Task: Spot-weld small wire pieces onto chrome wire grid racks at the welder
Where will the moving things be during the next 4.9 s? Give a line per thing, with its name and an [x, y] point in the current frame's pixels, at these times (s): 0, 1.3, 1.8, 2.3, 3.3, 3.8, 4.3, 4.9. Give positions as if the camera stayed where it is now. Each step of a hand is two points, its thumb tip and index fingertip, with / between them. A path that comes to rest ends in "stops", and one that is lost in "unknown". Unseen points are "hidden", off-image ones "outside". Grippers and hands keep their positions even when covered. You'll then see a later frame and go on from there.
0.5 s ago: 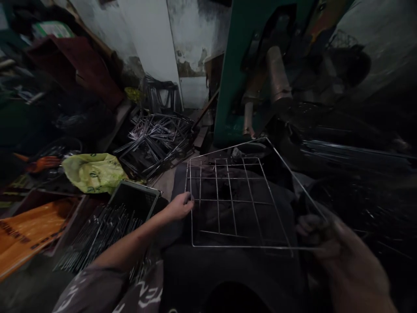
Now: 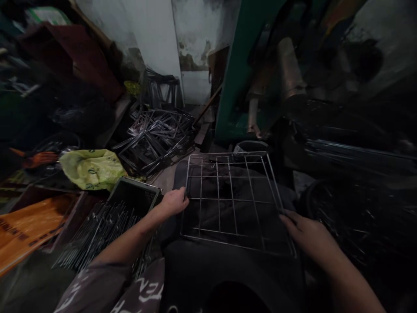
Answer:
chrome wire grid rack: [233, 200] [227, 191] [233, 201] [231, 202] [230, 203] [230, 200] stops
left hand: [184, 197]/[183, 196] [190, 174]/[190, 173] [204, 181]/[200, 180] [203, 174]/[202, 174] [205, 177]/[201, 175] stops
right hand: [281, 216]/[278, 213] [280, 178]/[276, 173] [337, 190]/[332, 190] [333, 194]/[329, 190] [404, 219]/[405, 215] outside [390, 204]/outside [383, 199]/[398, 200]

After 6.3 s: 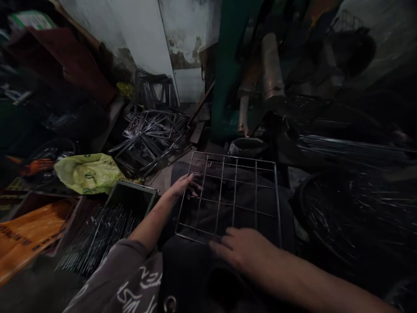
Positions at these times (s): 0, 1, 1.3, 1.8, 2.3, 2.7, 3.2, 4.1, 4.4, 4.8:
chrome wire grid rack: [229, 198] [229, 199] [229, 199] [230, 198] [231, 194] [232, 190] [232, 189] [235, 184] stops
small U-shaped wire piece: hidden [239, 166] [237, 165] [235, 163] [235, 158] [235, 155] [236, 155] [235, 149] stops
left hand: [194, 174]/[200, 176] [195, 175]/[199, 179] [195, 176]/[199, 180] [193, 177]/[198, 180] [192, 174]/[196, 178] [193, 171]/[197, 176] [194, 170]/[197, 176] [195, 166]/[199, 171] stops
right hand: [231, 261]/[215, 255] [250, 172]/[251, 168] [250, 169]/[251, 166] [249, 169]/[253, 163] [246, 164]/[251, 158] [246, 160]/[250, 157] [247, 160]/[246, 164] [246, 152]/[246, 156] stops

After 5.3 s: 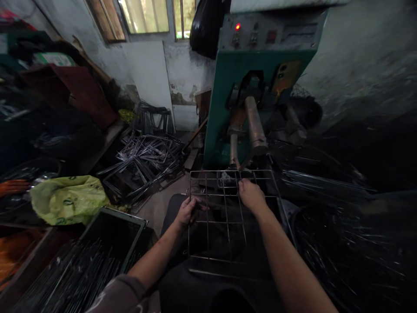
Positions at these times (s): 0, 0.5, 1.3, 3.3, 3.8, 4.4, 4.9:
chrome wire grid rack: [235, 218] [235, 218] [246, 225] [249, 226] [245, 233] [253, 233] [249, 232]
small U-shaped wire piece: [230, 179] [231, 179] [243, 184] [248, 185] [245, 190] [254, 191] [248, 190]
left hand: [195, 198]/[198, 202] [195, 199]/[198, 203] [208, 201]/[211, 205] [212, 199]/[210, 202] [208, 203]/[208, 208] [215, 201]/[214, 205] [212, 202]/[213, 206]
right hand: [240, 183]/[240, 186] [240, 183]/[240, 186] [256, 190]/[255, 193] unknown

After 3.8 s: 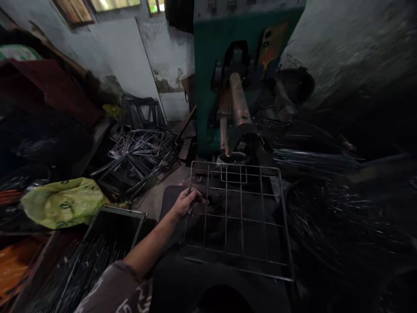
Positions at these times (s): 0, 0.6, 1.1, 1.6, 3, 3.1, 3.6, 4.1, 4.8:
chrome wire grid rack: [235, 215] [242, 214] [238, 213] [240, 212] [234, 200] [234, 200] [231, 203] [226, 199] [214, 187]
small U-shaped wire piece: [233, 174] [242, 174] [236, 173] [236, 172] [231, 162] [231, 162] [225, 163] [217, 162] [217, 159]
left hand: [197, 191]/[199, 196] [203, 188]/[205, 192] [201, 189]/[204, 194] [202, 189]/[205, 193] [197, 181]/[201, 185] [195, 182]/[199, 186] [191, 186]/[193, 190] [186, 184]/[189, 188] [187, 187]/[191, 191]

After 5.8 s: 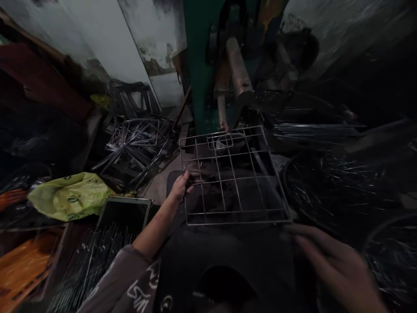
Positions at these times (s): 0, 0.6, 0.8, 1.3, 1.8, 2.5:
chrome wire grid rack: [229, 176] [233, 176] [233, 176] [230, 183] [232, 178] [235, 161]
small U-shaped wire piece: [220, 141] [219, 141] [219, 141] [221, 145] [228, 141] [227, 126]
straight wire rod: hidden [229, 180] [234, 177] [227, 181] [230, 177] [232, 161]
left hand: [189, 171]/[199, 176] [187, 169]/[199, 173] [187, 169]/[199, 173] [186, 174]/[199, 178] [190, 167]/[202, 171] [195, 153]/[205, 157]

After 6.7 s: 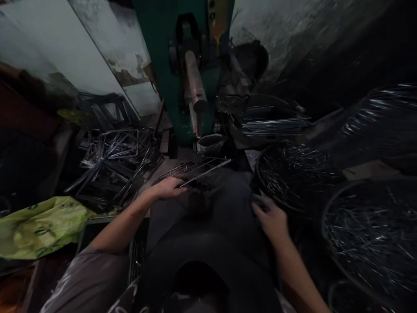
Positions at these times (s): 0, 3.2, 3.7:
chrome wire grid rack: [195, 172] [188, 147] [187, 145]
left hand: [186, 190]/[186, 189] [180, 169]/[178, 171] [181, 166]/[180, 169]
right hand: [252, 204]/[249, 197] [198, 145]/[199, 146] [198, 142]/[200, 143]

